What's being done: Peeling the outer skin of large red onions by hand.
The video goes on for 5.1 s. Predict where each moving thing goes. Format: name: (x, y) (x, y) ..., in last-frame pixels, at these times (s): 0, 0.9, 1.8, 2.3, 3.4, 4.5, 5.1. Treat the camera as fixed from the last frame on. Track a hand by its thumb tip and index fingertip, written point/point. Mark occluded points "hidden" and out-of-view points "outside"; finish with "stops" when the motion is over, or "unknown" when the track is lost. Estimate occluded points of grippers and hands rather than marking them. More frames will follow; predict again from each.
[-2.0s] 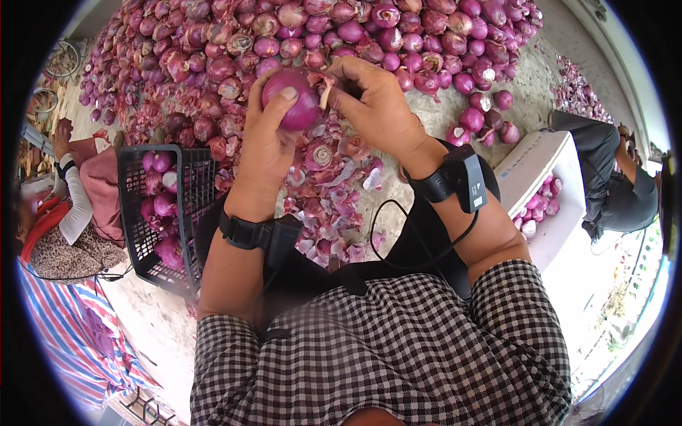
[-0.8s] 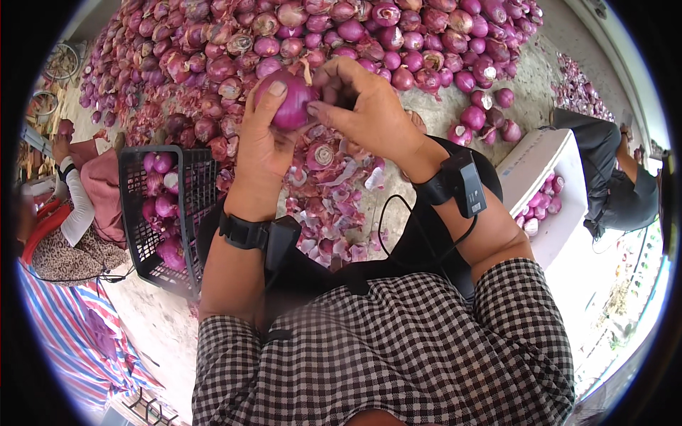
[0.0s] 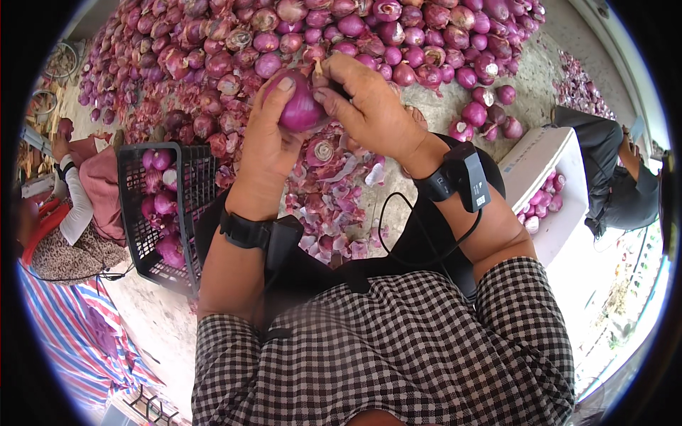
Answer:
left hand: (282, 81)/(290, 74) (294, 90)/(271, 62) (300, 92)/(287, 65) (291, 85)/(290, 74) (304, 97)/(290, 71) (301, 113)/(293, 74) (288, 111)/(270, 67)
right hand: (321, 99)/(322, 85) (319, 99)/(327, 71) (333, 70)/(326, 80) (330, 99)/(326, 81) (327, 72)/(328, 69) (335, 66)/(332, 62) (324, 95)/(319, 87)

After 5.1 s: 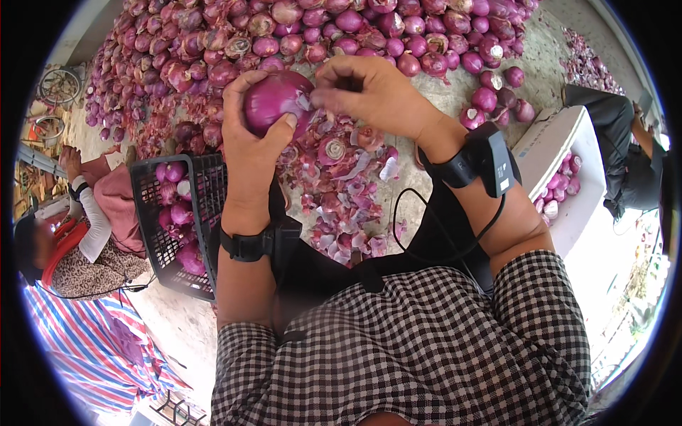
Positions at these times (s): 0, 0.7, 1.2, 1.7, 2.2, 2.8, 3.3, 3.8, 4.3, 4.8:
large red onion: (279, 104) (294, 103) (309, 112) (315, 117) (317, 115) (322, 111) (322, 125) (292, 107) (289, 110) (279, 101)
left hand: (287, 117)/(264, 74) (281, 107)/(277, 68) (299, 112)/(298, 77) (303, 125)/(308, 83) (304, 125)/(312, 82) (298, 126)/(306, 79) (284, 91)/(314, 84) (255, 87)/(274, 79) (267, 87)/(272, 79) (247, 86)/(248, 79)
right hand: (320, 97)/(316, 89) (321, 92)/(325, 97) (326, 101)/(324, 96) (321, 113)/(330, 107) (315, 125)/(330, 112) (322, 104)/(329, 93) (324, 89)/(324, 84) (314, 114)/(304, 87) (312, 108)/(309, 94) (324, 96)/(326, 92)

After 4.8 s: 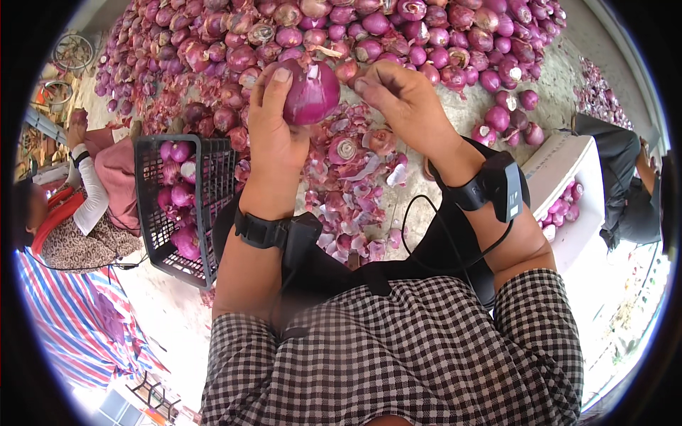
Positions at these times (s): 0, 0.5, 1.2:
left hand: (280, 71)/(278, 65) (319, 89)/(298, 58) (336, 100)/(309, 70)
right hand: (357, 93)/(358, 90) (344, 104)/(346, 81) (345, 116)/(338, 74)

